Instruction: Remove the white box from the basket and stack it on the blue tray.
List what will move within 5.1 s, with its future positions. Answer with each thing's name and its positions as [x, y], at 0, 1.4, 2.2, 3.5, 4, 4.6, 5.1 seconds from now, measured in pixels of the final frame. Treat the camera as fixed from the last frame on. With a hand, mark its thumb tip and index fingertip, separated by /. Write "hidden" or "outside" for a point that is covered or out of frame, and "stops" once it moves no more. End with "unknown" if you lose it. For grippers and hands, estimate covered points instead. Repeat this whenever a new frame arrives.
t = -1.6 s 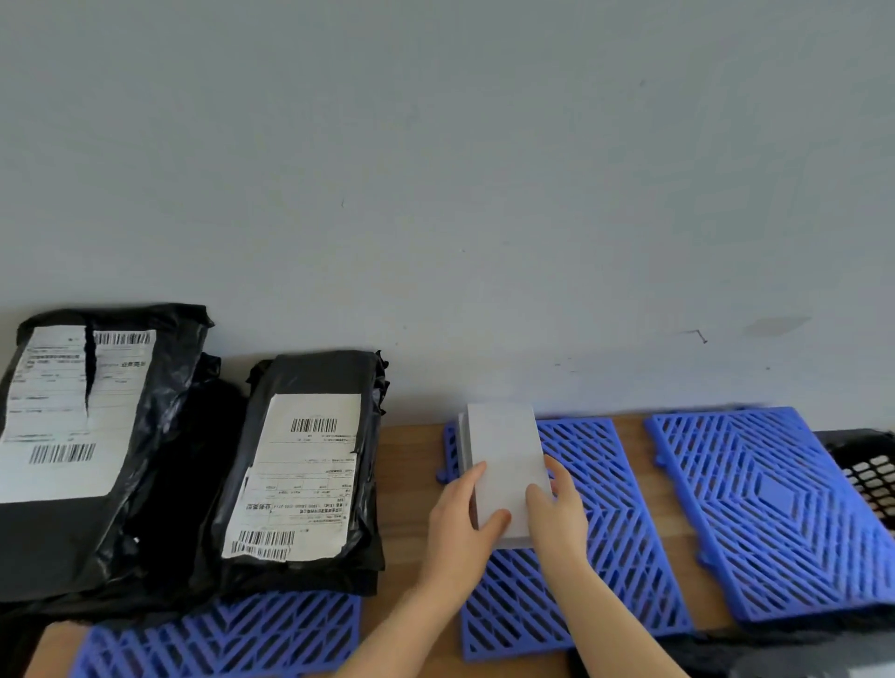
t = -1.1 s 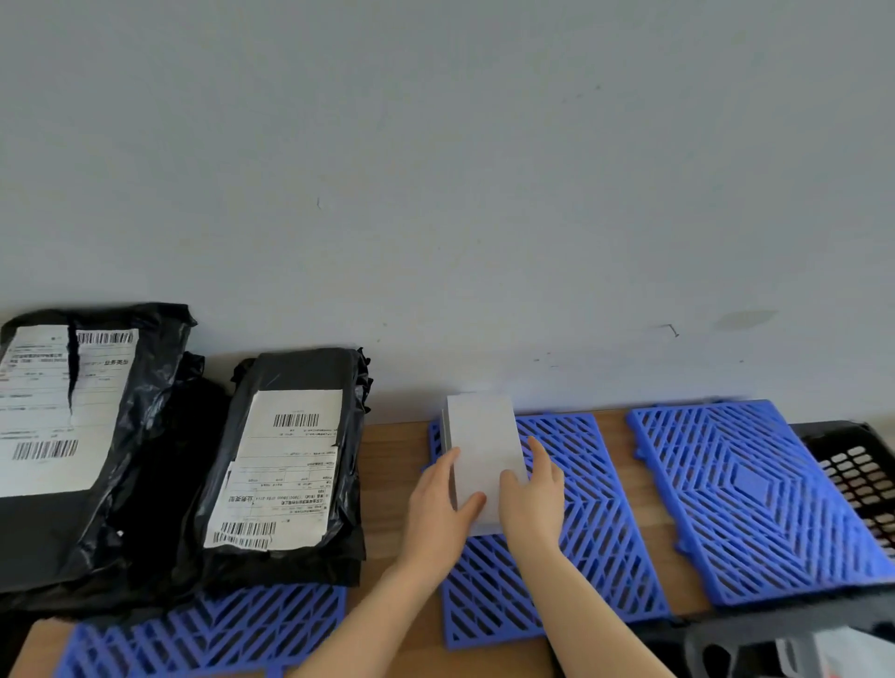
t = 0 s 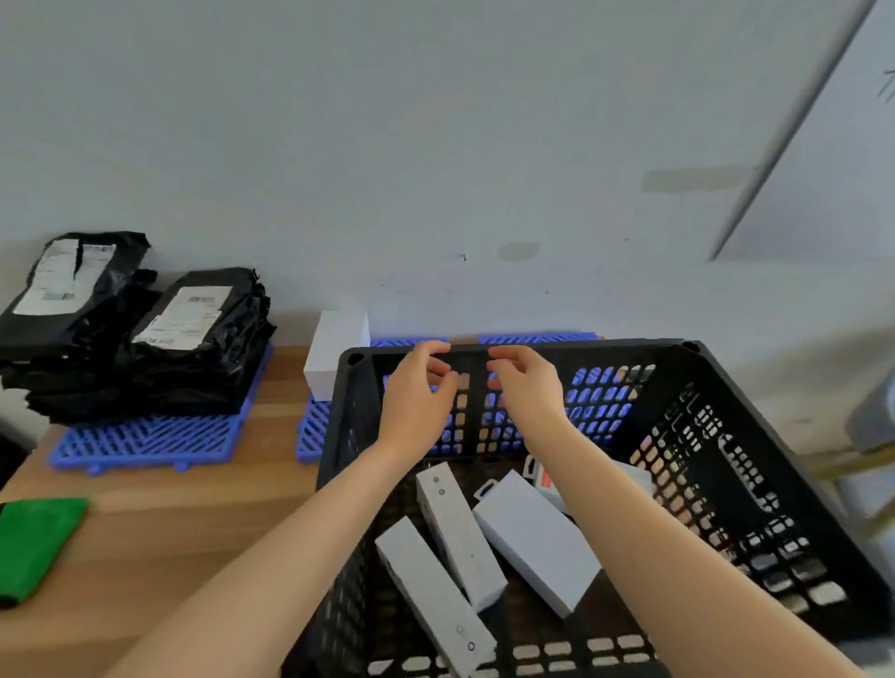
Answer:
plain white box: [537, 541] [558, 533] [557, 458] [322, 269] [336, 326] [353, 340] [335, 328]
left hand: [453, 368]/[449, 343] [537, 543]/[475, 519] [522, 473]/[477, 427] [295, 282]/[286, 258] [308, 335]/[301, 313] [318, 344]/[314, 321] [292, 315]/[289, 302]
right hand: [500, 359]/[490, 348] [545, 522]/[553, 511] [553, 442]/[561, 431] [344, 283]/[346, 271] [343, 334]/[350, 326] [350, 336]/[359, 334] [340, 294]/[347, 294]

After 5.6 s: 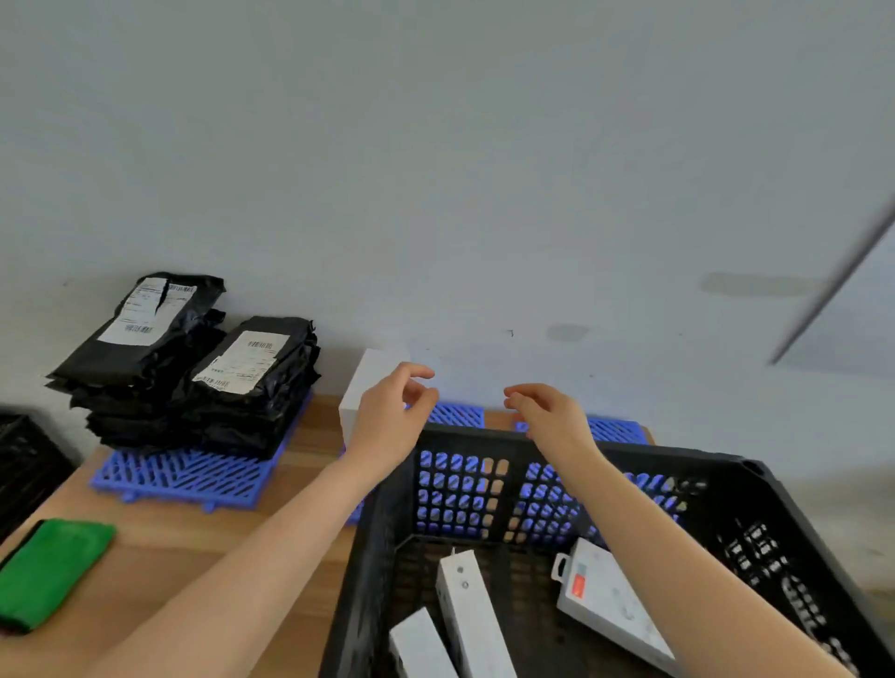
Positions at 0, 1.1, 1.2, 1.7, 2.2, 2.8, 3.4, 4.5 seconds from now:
black plastic basket: [587, 573] [587, 573] [587, 573] [587, 573] [587, 573] [537, 620] [491, 607] [433, 605]
left hand: [432, 388]/[435, 375] [550, 438]/[548, 420] [575, 467]/[569, 446] [783, 665]/[757, 641] outside outside [799, 659]/[669, 660] [598, 658]/[512, 643]
right hand: [513, 396]/[502, 391] [588, 426]/[578, 426] [608, 441]/[600, 443] [734, 531]/[714, 532] [807, 569]/[778, 567] [868, 590]/[768, 591] [758, 581]/[652, 573] [600, 580]/[518, 568]

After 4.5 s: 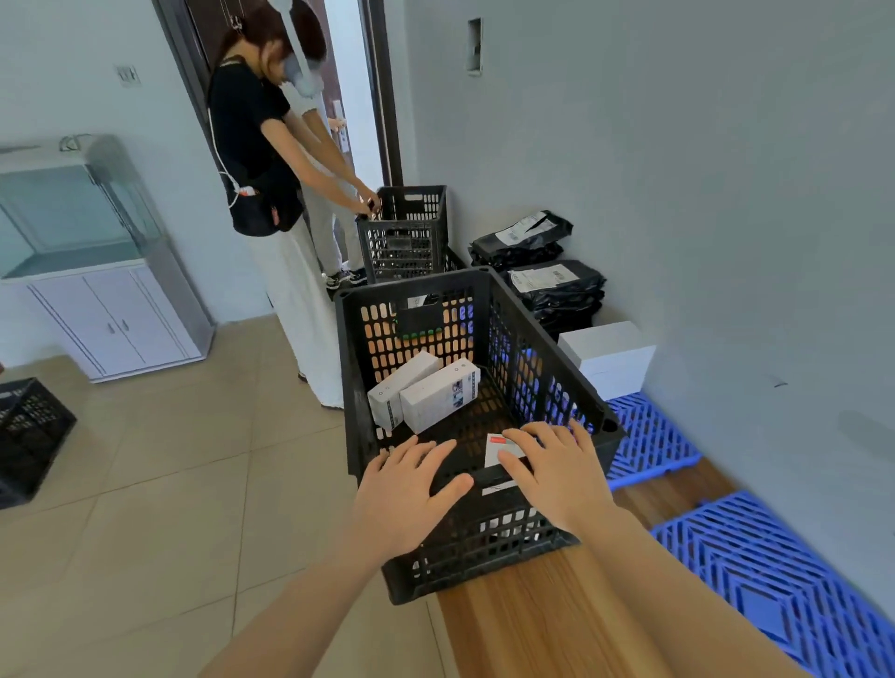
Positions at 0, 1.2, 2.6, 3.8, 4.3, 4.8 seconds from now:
white printed product box: [441, 396] [444, 383] [745, 408] [757, 551] [739, 547] [739, 547]
black plastic basket: [468, 426] [499, 418] stops
left hand: [465, 472]/[453, 434] [450, 386]/[463, 355] [726, 385]/[704, 357] [752, 554]/[743, 518] [755, 502]/[755, 477] [595, 353]/[600, 341]
right hand: [505, 446]/[505, 439] [453, 386]/[474, 384] [775, 446]/[799, 399] [763, 593]/[796, 590] [819, 588]/[846, 585] [700, 428]/[699, 416]

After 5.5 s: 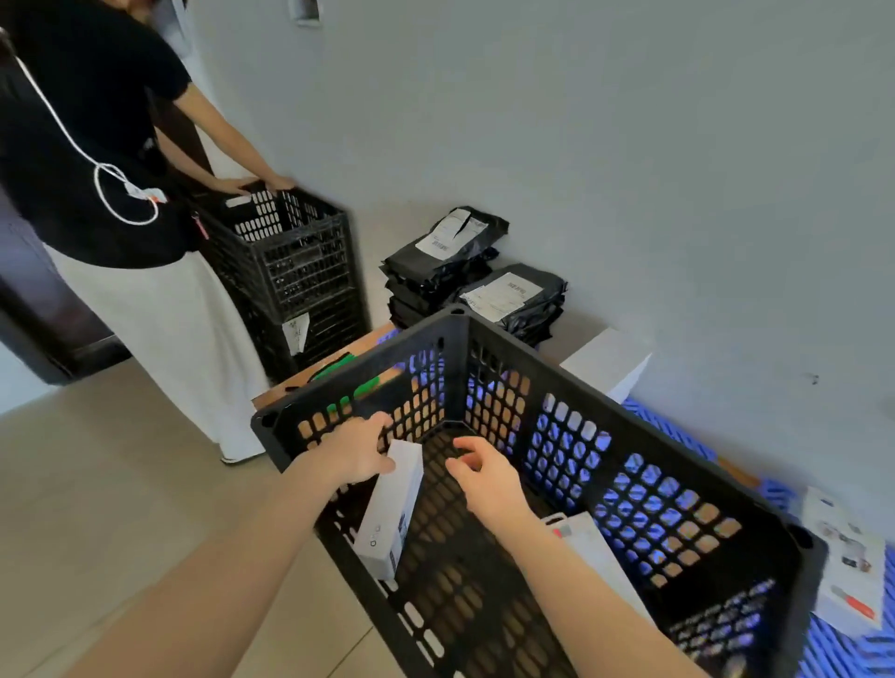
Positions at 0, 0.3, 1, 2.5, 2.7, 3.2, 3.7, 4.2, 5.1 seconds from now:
white printed box with barcodes: [390, 507] [383, 500] [437, 450] outside [893, 537] [886, 567] stops
white box with red label and hang tab: [601, 562] [601, 562] [601, 562] [601, 562] [601, 562] [601, 562] [601, 562] [601, 562] [567, 587]
left hand: [394, 464]/[387, 416] [376, 446]/[389, 418] [413, 437]/[397, 403] [889, 551]/[856, 496] [852, 551]/[829, 505] [878, 512]/[844, 458] [804, 402]/[786, 377] [563, 466]/[513, 428] [547, 555]/[514, 523]
right hand: [449, 456]/[455, 438] [372, 477]/[405, 446] [450, 444]/[479, 405] outside outside outside outside [636, 466]/[626, 450] [570, 558]/[586, 553]

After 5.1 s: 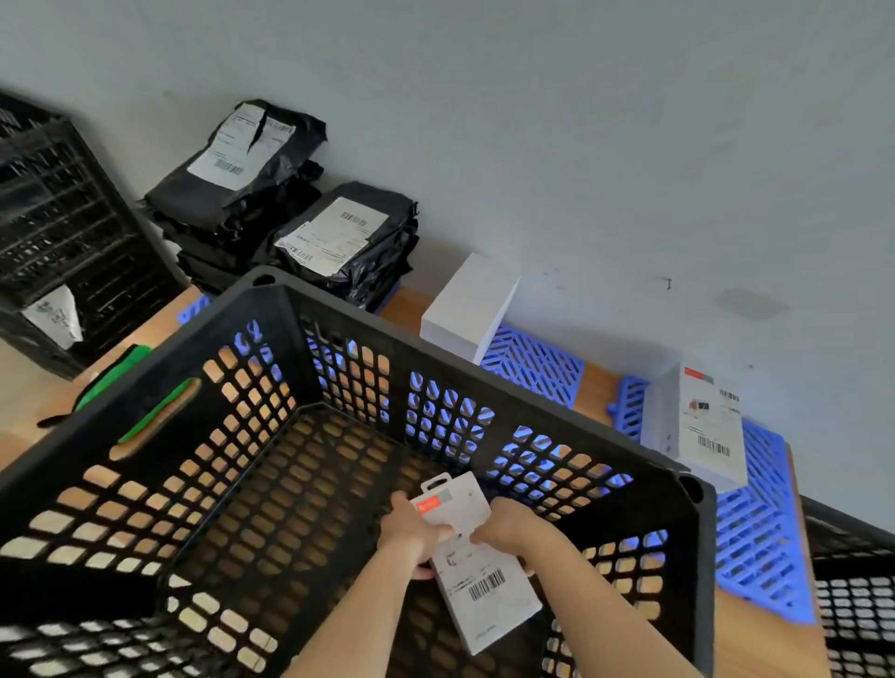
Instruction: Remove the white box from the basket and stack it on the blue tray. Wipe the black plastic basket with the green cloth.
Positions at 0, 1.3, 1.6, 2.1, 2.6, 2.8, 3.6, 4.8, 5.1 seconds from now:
white box with red label and hang tab: [474, 562] [811, 417] [873, 411] [755, 404] [728, 409] [725, 407] [729, 398] stops
left hand: [449, 534]/[408, 503] [782, 418]/[797, 371] [860, 413]/[859, 356] [744, 410]/[737, 377] [719, 416]/[711, 384] [714, 414]/[700, 383] [675, 412]/[684, 381] outside outside
right hand: [473, 534]/[488, 515] [889, 454]/[881, 399] outside [793, 436]/[795, 409] [765, 438]/[766, 417] [767, 435]/[768, 417] [801, 412]/[777, 382] outside outside

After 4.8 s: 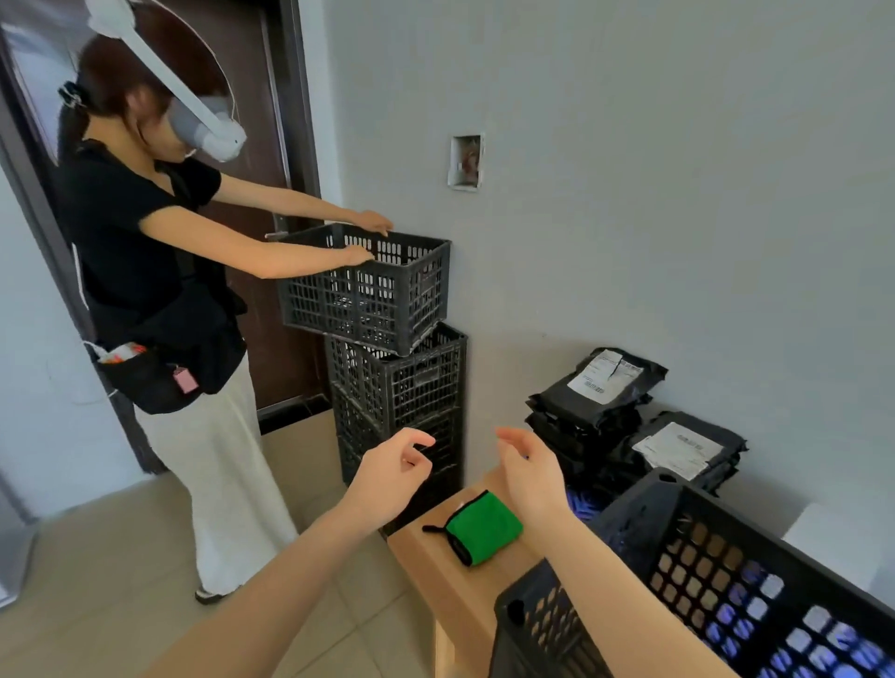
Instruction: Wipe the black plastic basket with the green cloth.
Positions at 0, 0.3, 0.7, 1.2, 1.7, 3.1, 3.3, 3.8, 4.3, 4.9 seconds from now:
black plastic basket: [713, 608] [713, 608] [713, 608] [713, 608] [713, 608] outside outside outside outside outside
green cloth with black trim: [481, 528] [481, 528] [481, 528] [482, 520] [462, 554] outside outside outside outside outside
left hand: [426, 460]/[434, 444] [425, 429]/[433, 416] [441, 455]/[449, 445] [445, 546]/[468, 513] [416, 577]/[429, 559] [552, 625]/[552, 557] [582, 631]/[570, 562] outside/[589, 614] outside/[607, 634] outside/[609, 639]
right hand: [506, 442]/[497, 428] [496, 411]/[494, 404] [476, 434]/[481, 429] [461, 534]/[485, 513] [420, 610]/[436, 579] outside outside outside outside outside

